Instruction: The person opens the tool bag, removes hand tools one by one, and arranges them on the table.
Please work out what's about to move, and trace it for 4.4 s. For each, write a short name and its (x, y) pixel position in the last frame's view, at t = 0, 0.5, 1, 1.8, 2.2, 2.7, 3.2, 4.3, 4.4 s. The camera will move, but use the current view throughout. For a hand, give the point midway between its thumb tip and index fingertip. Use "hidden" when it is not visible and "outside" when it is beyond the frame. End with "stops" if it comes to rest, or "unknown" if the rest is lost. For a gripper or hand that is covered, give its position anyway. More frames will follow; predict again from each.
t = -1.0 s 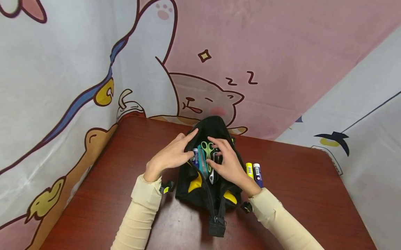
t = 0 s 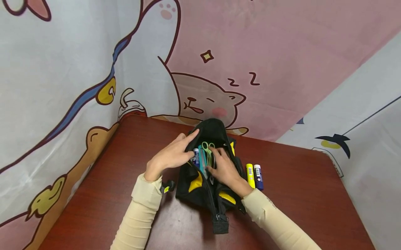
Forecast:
black and silver utility knife: (213, 167) (214, 167) (214, 166) (214, 163) (213, 162) (213, 158) (214, 157) (259, 156) (264, 157)
right hand: (212, 157) (214, 157) (214, 157) (214, 159) (212, 157) (212, 153) (214, 151) (263, 148) (269, 150)

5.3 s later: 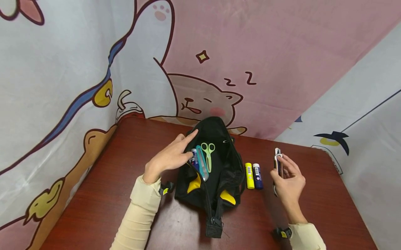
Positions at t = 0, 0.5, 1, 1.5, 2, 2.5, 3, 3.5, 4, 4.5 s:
black and silver utility knife: (278, 170) (275, 175) (270, 179) stops
right hand: (281, 162) (277, 168) (273, 172) (271, 174) (272, 173) (272, 172) (275, 165) (268, 152) (247, 147) (228, 145)

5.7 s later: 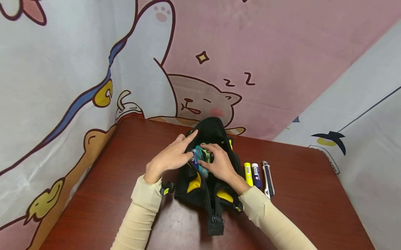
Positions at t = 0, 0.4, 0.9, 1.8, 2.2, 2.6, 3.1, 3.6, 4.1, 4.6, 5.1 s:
blue glue stick with white end: (194, 159) (194, 159) (195, 158) (195, 159) (195, 160) (195, 160) (196, 161) (199, 158) (206, 151) (222, 146) (256, 149)
left hand: (200, 141) (199, 141) (199, 141) (199, 142) (197, 147) (195, 151) (191, 154) stops
right hand: (204, 154) (200, 158) (199, 161) (196, 163) (197, 164) (197, 165) (196, 164) (199, 161) (206, 154) (222, 151) (257, 153)

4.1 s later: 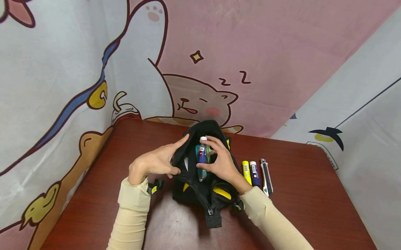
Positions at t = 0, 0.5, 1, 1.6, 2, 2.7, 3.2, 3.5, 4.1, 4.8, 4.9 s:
blue glue stick with white end: (202, 151) (218, 146) (252, 148) (278, 155) (288, 160) (289, 168) (281, 175) (277, 176) (275, 178) stops
right hand: (203, 153) (219, 150) (254, 151) (278, 157) (287, 162) (290, 170) (283, 174) (280, 175) stops

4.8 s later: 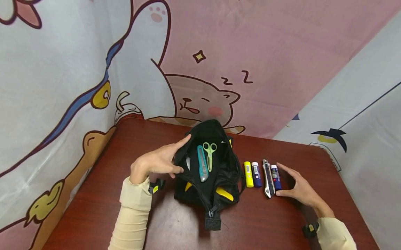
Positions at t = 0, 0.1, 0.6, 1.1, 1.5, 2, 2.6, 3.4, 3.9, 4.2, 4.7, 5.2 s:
right hand: (281, 178) (281, 178) (286, 162) (269, 147) (246, 138) (220, 136) (206, 144) (201, 155) (201, 157) stops

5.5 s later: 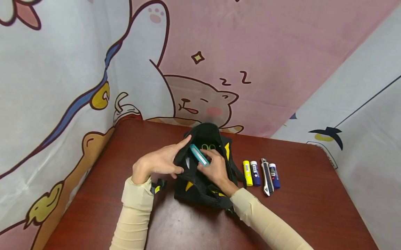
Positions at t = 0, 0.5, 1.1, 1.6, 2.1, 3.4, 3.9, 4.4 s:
teal box cutter: (199, 156) (203, 153) (211, 151) (223, 149) (244, 148) (289, 168) (286, 173) (286, 175)
right hand: (204, 157) (206, 154) (213, 150) (224, 147) (246, 147) (293, 166) (291, 172) (290, 174)

